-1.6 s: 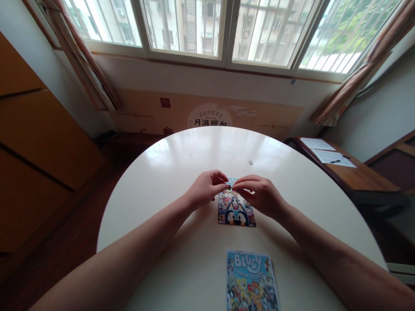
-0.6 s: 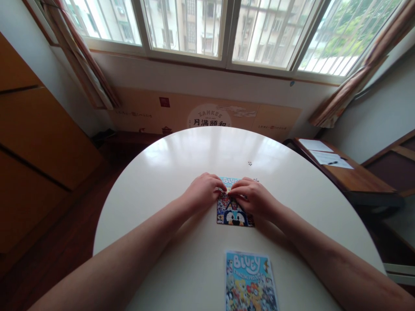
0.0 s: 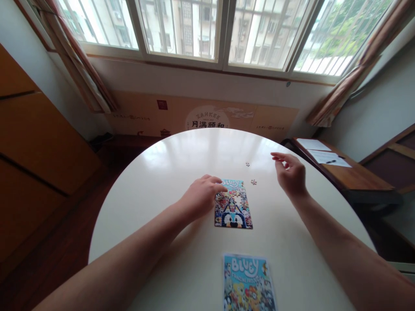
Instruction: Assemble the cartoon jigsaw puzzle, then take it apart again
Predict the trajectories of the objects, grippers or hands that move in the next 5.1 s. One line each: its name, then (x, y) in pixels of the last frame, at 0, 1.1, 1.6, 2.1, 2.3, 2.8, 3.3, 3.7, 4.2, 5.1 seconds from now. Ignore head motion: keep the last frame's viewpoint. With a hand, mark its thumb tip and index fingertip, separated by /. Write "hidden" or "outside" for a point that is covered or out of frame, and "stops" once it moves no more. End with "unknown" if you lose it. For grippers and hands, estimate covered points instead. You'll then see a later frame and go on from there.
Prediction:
small jigsaw piece: (248, 164) (248, 164) (248, 164) (248, 164) (248, 164) (248, 164) (250, 163) (253, 165) (255, 173) (237, 194)
left hand: (213, 192)/(226, 192) (215, 196)/(228, 197) (241, 208)/(238, 187) (239, 209)/(235, 188) (239, 209)/(234, 187) (240, 201)/(233, 185) (214, 171)/(220, 168) (207, 176)/(215, 175) (209, 178)/(218, 178) (226, 198)/(234, 197)
right hand: (277, 162)/(270, 156) (263, 174)/(256, 172) (264, 173)/(257, 173) (263, 171)/(256, 167) (261, 171)/(255, 165) (255, 168)/(252, 161) (249, 161)/(253, 163) (251, 168)/(252, 165) (253, 176)/(256, 172) (239, 195)/(238, 196)

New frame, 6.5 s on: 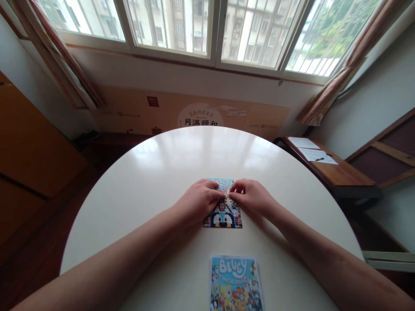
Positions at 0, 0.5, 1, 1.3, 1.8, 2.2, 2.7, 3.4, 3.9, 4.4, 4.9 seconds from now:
small jigsaw piece: (246, 180) (246, 180) (248, 186) (253, 194) (252, 190) (251, 194) (239, 194) (232, 196) (232, 193) (230, 194) (227, 194)
left hand: (218, 199)/(227, 199) (218, 199)/(226, 198) (215, 189)/(222, 185) (215, 191)/(222, 187) (216, 190)/(222, 187) (215, 190)/(222, 188) (220, 194)/(226, 193) (230, 202)/(233, 197) (228, 198)/(231, 195) (223, 193)/(227, 192) (223, 193)/(226, 194)
right hand: (231, 195)/(231, 196) (254, 174)/(252, 174) (251, 189)/(250, 187) (257, 198)/(256, 196) (254, 192)/(255, 193) (252, 198)/(256, 197) (241, 199)/(246, 196) (236, 201)/(234, 196) (234, 192)/(236, 190) (233, 198)/(238, 193) (229, 203)/(229, 193)

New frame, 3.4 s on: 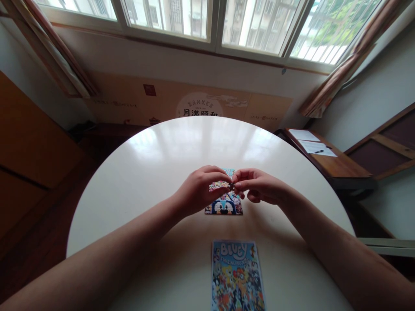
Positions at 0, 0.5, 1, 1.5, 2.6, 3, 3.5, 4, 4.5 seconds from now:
left hand: (230, 190)/(233, 186) (228, 186)/(231, 183) (223, 181)/(227, 180) (223, 181)/(226, 182) (221, 181)/(225, 184) (219, 189)/(227, 190) stops
right hand: (236, 189)/(234, 185) (235, 180)/(236, 179) (233, 186)/(238, 182) (230, 191)/(229, 181) (230, 193)/(232, 183) (235, 194)/(234, 189) (232, 193)/(233, 194) (232, 191)/(232, 192) (230, 191)/(226, 192)

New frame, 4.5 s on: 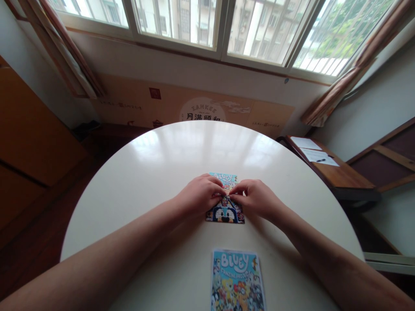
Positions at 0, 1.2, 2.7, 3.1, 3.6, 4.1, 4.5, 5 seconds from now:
left hand: (220, 197)/(227, 198) (226, 207)/(233, 199) (195, 153)/(204, 155) (187, 152)/(196, 155) (215, 178)/(211, 171) (217, 192)/(214, 175) (220, 192)/(218, 175) (212, 181)/(206, 167)
right hand: (233, 197)/(228, 198) (254, 167)/(251, 165) (258, 163)/(260, 148) (247, 179)/(241, 178) (241, 202)/(238, 206) (240, 204)/(235, 203) (237, 203)/(229, 197) (227, 223)/(217, 210)

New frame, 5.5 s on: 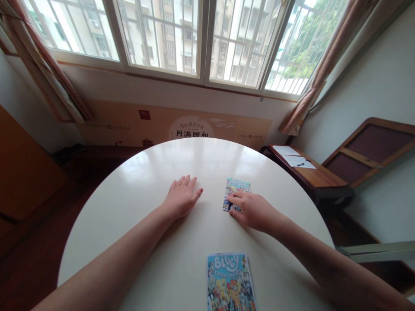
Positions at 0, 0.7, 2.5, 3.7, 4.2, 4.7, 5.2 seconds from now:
cartoon jigsaw puzzle: (238, 195) (268, 169) (264, 164) stops
Bluey reference picture sheet: (231, 297) (231, 297) hidden (284, 187) stops
right hand: (232, 210)/(228, 202) (274, 177)/(267, 174) unknown

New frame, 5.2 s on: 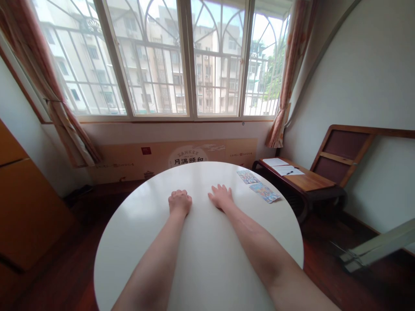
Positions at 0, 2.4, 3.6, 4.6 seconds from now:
left hand: (187, 196)/(186, 197) (189, 190)/(186, 187) stops
right hand: (209, 193)/(213, 187) (222, 186)/(224, 177) (221, 190)/(228, 179) (225, 188)/(228, 179)

